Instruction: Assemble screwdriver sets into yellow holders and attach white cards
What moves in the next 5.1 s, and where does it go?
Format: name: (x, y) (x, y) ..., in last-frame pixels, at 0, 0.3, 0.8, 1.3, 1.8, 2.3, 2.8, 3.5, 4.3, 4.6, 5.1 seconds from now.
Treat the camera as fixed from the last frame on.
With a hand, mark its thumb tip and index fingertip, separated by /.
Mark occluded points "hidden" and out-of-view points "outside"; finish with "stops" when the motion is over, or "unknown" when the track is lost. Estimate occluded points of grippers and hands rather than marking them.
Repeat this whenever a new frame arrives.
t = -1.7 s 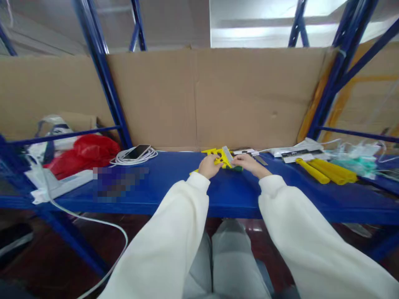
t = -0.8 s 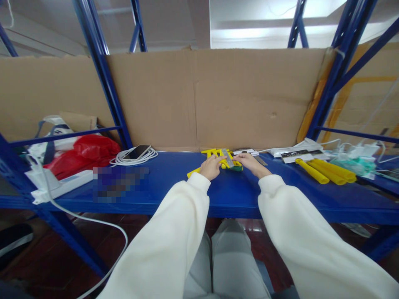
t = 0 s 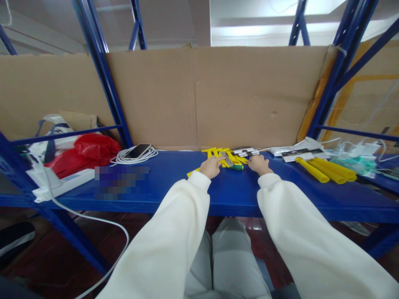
yellow plastic clamp plate: (243, 160) (242, 160) (242, 155) (244, 156) (243, 156) (242, 155) (230, 159) (225, 158) stops
right hand: (246, 161)/(248, 162) (242, 163)/(245, 164) (248, 155)/(247, 157) (248, 148)/(246, 148) (245, 155)/(243, 156) (240, 154)/(243, 151) (231, 158)/(233, 153) (228, 156)/(227, 155) (227, 158)/(223, 158) stops

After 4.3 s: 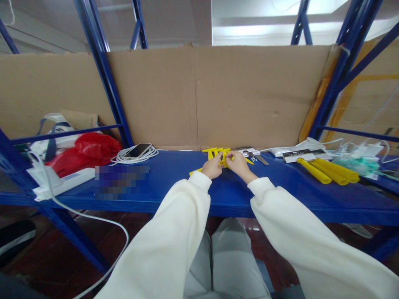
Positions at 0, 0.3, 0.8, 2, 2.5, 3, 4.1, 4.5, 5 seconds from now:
yellow plastic clamp plate: (225, 159) (225, 159) (225, 159) (229, 164) (231, 167) (232, 168) (232, 166) stops
left hand: (221, 166)/(223, 152) (221, 165)/(222, 152) (221, 165)/(222, 152) (222, 166)/(228, 161) (224, 169)/(228, 165) (226, 170)/(229, 167) (225, 166)/(232, 165) stops
right hand: (228, 158)/(224, 158) (229, 156)/(224, 158) (229, 156)/(223, 159) (254, 161)/(254, 160) (252, 160)/(254, 158) (230, 160)/(230, 161) (230, 157)/(229, 157) (230, 156)/(229, 158) (230, 155)/(232, 154)

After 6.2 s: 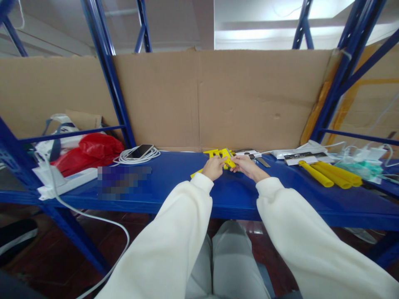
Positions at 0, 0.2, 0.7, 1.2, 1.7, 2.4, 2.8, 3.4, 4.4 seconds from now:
yellow plastic clamp plate: (229, 159) (228, 161) (223, 157) (214, 145) hidden hidden hidden hidden hidden
left hand: (222, 163)/(227, 158) (221, 165)/(224, 155) (219, 162)/(222, 154) (219, 152)/(216, 151) (222, 163)/(222, 161) stops
right hand: (229, 159)/(229, 160) (228, 160)/(228, 161) (239, 152)/(237, 155) (261, 165)/(257, 162) (258, 162)/(256, 162) (254, 163)/(255, 160) (254, 161)/(250, 161) unknown

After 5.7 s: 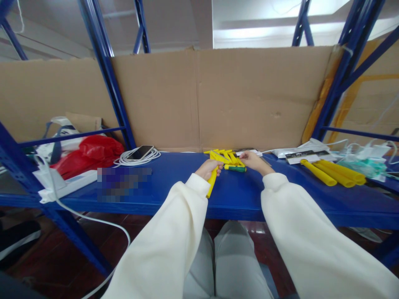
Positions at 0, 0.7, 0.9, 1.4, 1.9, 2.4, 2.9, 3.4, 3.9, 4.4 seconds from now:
green and yellow screwdriver: (234, 169) (234, 169) (234, 169) (234, 169) (235, 168) (237, 155) (239, 150) stops
right hand: (241, 160)/(238, 160) (226, 162)/(228, 158) (227, 161)/(229, 160) (227, 158)/(227, 155) (234, 170)/(237, 166) (236, 147)/(243, 154) (247, 137)/(249, 147) stops

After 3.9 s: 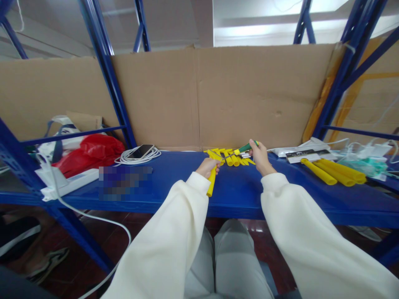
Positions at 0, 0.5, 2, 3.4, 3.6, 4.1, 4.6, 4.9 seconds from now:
right hand: (248, 137)/(251, 146) (246, 138)/(251, 147) (241, 143)/(242, 142) (247, 137)/(250, 145) (248, 137)/(251, 145) (248, 137)/(249, 142) (248, 137)/(251, 142) (248, 137)/(247, 140)

